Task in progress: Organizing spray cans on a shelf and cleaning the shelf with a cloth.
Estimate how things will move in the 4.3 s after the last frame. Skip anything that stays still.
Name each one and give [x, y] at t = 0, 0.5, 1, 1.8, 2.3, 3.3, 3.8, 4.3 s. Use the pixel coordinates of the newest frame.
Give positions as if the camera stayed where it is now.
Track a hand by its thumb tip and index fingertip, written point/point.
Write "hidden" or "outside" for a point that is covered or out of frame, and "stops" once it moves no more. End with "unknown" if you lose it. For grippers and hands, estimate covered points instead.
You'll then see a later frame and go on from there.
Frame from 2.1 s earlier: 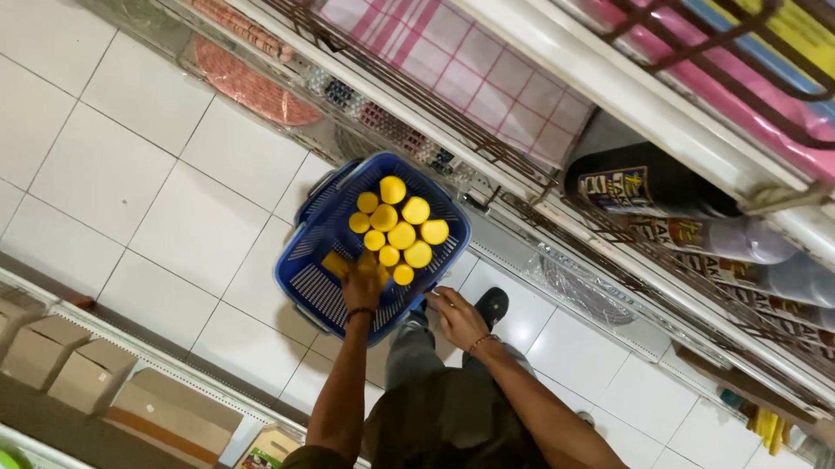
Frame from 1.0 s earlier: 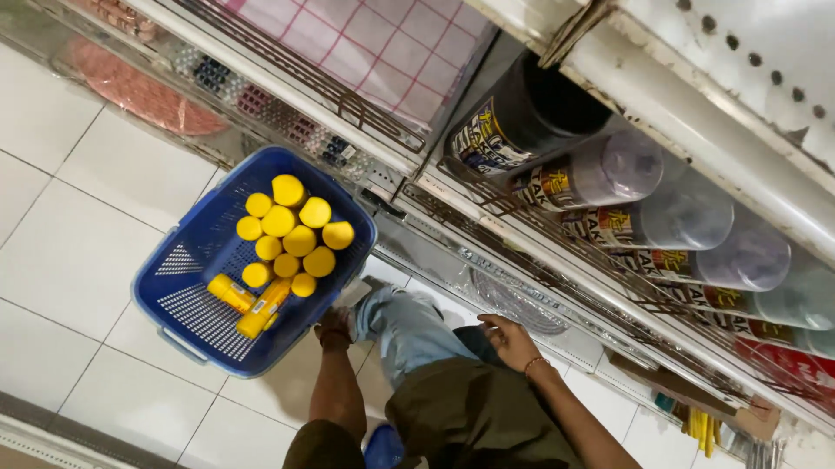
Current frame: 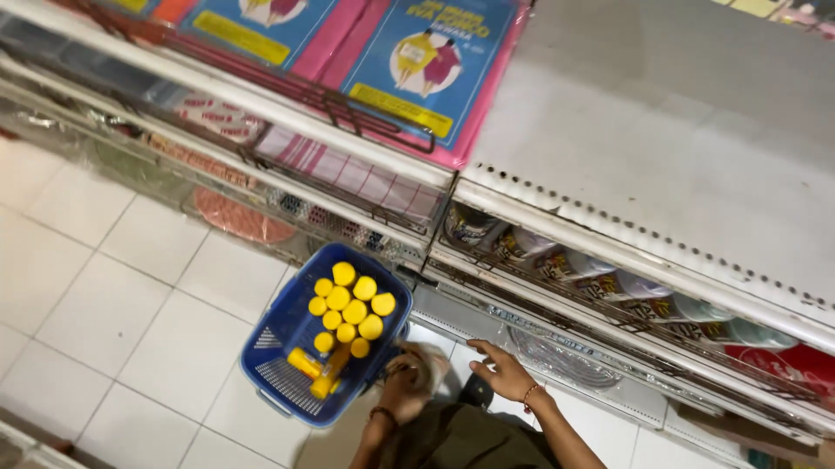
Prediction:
white and orange checked cloth: [420, 369] [498, 358] [529, 382] [662, 142] [717, 193] outside [692, 128] outside
left hand: [425, 387]/[418, 378] [474, 379]/[488, 356] [471, 377]/[482, 339] [449, 407]/[469, 379] [429, 382]/[443, 360] [404, 345]/[416, 326] [462, 382]/[486, 353] [427, 391]/[442, 369]
right hand: [473, 365]/[470, 343] [531, 360]/[527, 323] [562, 403]/[554, 383] [588, 180]/[599, 130] [651, 208]/[675, 161] outside [608, 148]/[623, 109] [788, 222]/[800, 186]

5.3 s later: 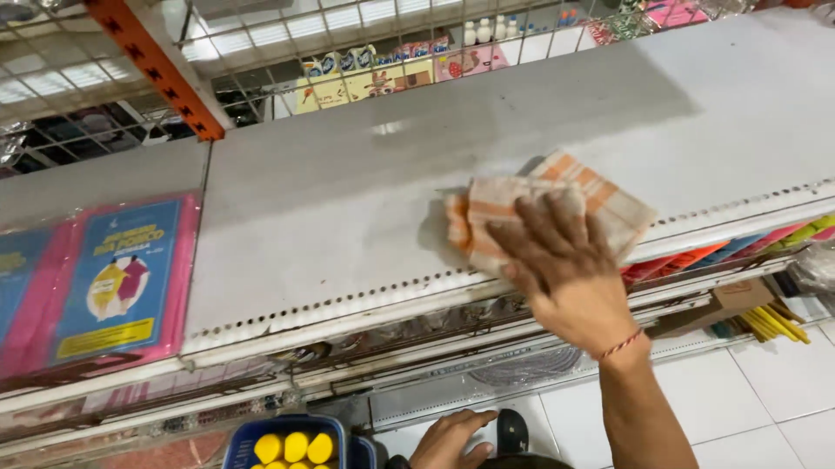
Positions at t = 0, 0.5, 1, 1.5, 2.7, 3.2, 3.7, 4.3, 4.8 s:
white and orange checked cloth: [548, 212] [805, 149] outside outside outside outside [780, 161] [398, 245] [327, 270]
left hand: [489, 447]/[491, 413] [559, 429]/[554, 398] [571, 404]/[562, 377] [595, 405]/[581, 376] [520, 433]/[522, 418] [551, 418]/[543, 387] [526, 425]/[516, 397] [456, 460]/[447, 426] [434, 462]/[428, 428]
right hand: [528, 253]/[519, 210] [760, 178]/[747, 145] outside outside [816, 178]/[790, 144] outside [737, 185]/[723, 154] [381, 322]/[362, 273] [324, 334]/[295, 301]

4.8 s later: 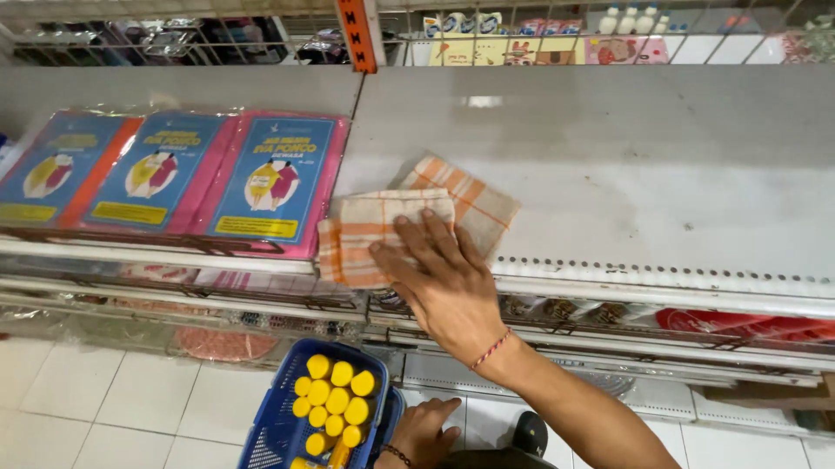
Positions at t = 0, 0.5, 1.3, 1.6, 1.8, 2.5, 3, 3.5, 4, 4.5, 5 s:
white and orange checked cloth: [415, 224] [644, 240] outside outside outside [536, 176] [385, 221] [543, 347] [488, 403] [420, 439] [379, 447]
left hand: [456, 433]/[458, 401] [521, 434]/[523, 404] [597, 448]/[596, 415] [589, 436]/[588, 404] [611, 434]/[606, 403] [576, 465]/[573, 443] [500, 455]/[508, 424] [511, 428]/[515, 397] [461, 425]/[467, 426] [410, 445]/[412, 439] [381, 446]/[388, 446]
right hand: [398, 282]/[381, 245] [613, 302]/[600, 258] outside outside outside [520, 236]/[498, 188] [376, 303]/[361, 234] [581, 412]/[532, 361] [517, 388]/[508, 381] [456, 419]/[455, 407] [483, 438]/[480, 417]

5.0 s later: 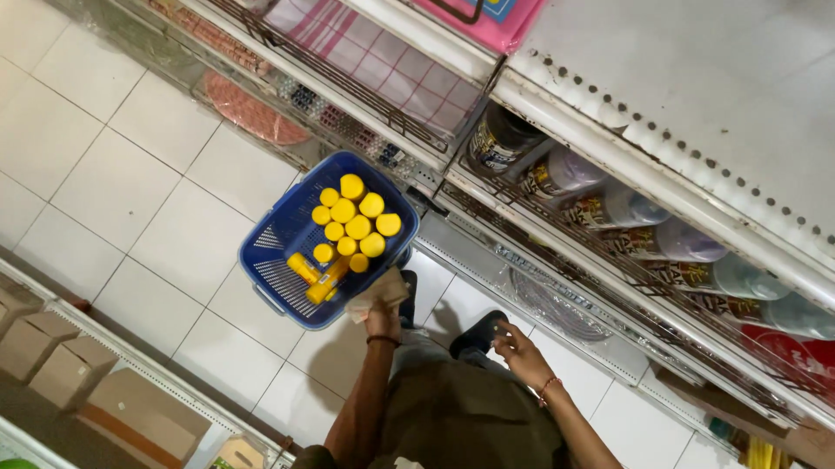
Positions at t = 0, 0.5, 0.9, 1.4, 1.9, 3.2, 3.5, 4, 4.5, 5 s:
white and orange checked cloth: [378, 294] [363, 312] [263, 342] [198, 194] [277, 237] stops
yellow Takedo spray can: [372, 245] [372, 245] [372, 245] [372, 245] [372, 245] [384, 258] [445, 302] [572, 340] [783, 102] [701, 2]
left hand: [381, 294]/[385, 297] [356, 318]/[360, 323] [257, 343]/[262, 346] [210, 234]/[185, 217] [317, 256]/[307, 237] [392, 270]/[377, 236] [438, 311]/[438, 259] [571, 399]/[569, 307] [664, 221]/[762, 104] [652, 118]/outside
right hand: [497, 342]/[498, 322] [500, 352]/[502, 334] [483, 341]/[485, 322] [467, 333]/[467, 313] [462, 339]/[466, 317] [457, 316]/[463, 288] [455, 324]/[470, 264] [544, 378]/[582, 307] [742, 248]/outside [638, 116]/outside

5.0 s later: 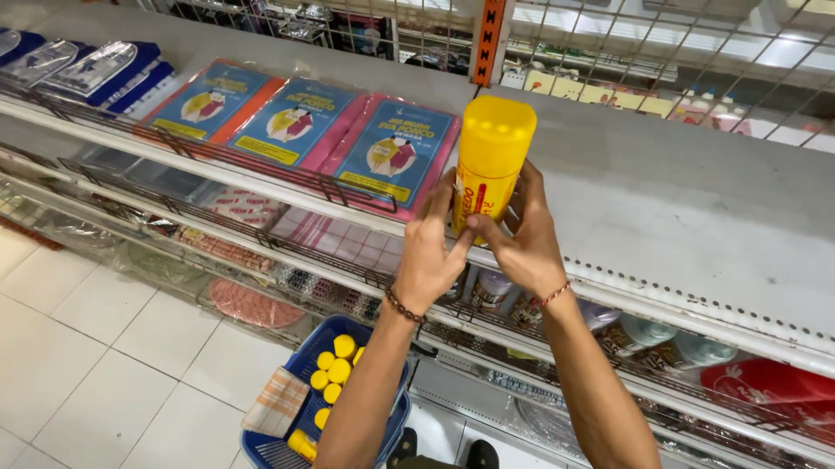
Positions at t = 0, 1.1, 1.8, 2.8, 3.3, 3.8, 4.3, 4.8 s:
yellow Takedo spray can: [489, 169] [474, 158] [468, 174] stops
yellow Takedo spray can: [385, 375] [385, 375] [385, 375] [385, 375] [379, 375] [379, 376] [411, 394] [540, 367]
left hand: [476, 217]/[453, 165] [456, 242]/[435, 197] [358, 375]/[355, 360] [382, 404]/[388, 382] [392, 389]/[393, 383] [371, 393]/[380, 390] [392, 411]/[396, 412] [430, 340]/[426, 305]
right hand: [468, 217]/[509, 154] [460, 215]/[501, 153] [483, 244]/[537, 219] [404, 451]/[404, 433] [418, 458]/[418, 441] [413, 427]/[414, 407] [405, 408]/[412, 364] [479, 371]/[511, 316]

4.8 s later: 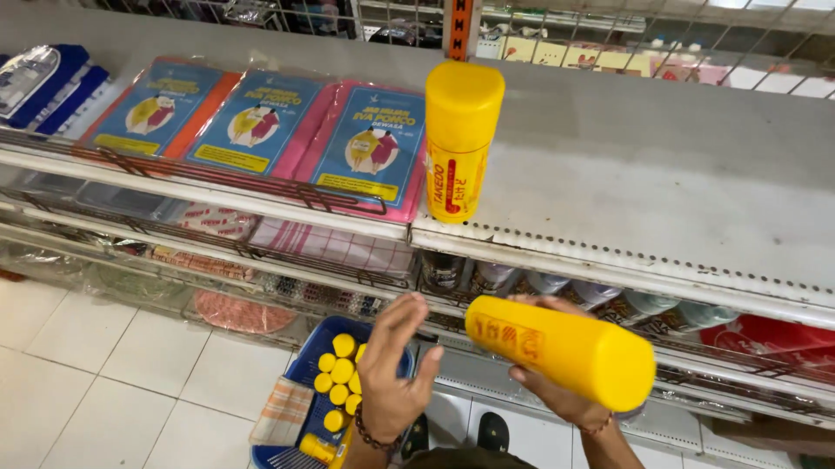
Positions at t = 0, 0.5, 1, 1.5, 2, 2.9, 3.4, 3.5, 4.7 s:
yellow Takedo spray can: [558, 349] [563, 177] [528, 147] [533, 147] [536, 153] [515, 164] [515, 164] [515, 164] hidden
left hand: [445, 346]/[436, 311] [469, 231]/[414, 175] [486, 202]/[421, 143] [485, 201]/[412, 143] [484, 203]/[413, 143] [440, 321]/[422, 298] [417, 406]/[406, 381] [405, 412]/[395, 390] [379, 422]/[363, 393]
right hand: [500, 369]/[527, 305] [527, 226]/[554, 178] [508, 213]/[541, 158] [507, 218]/[545, 156] [507, 226]/[546, 163] [567, 293]/[602, 269] [423, 387]/[414, 379] [413, 391]/[403, 384] [376, 398]/[356, 371]

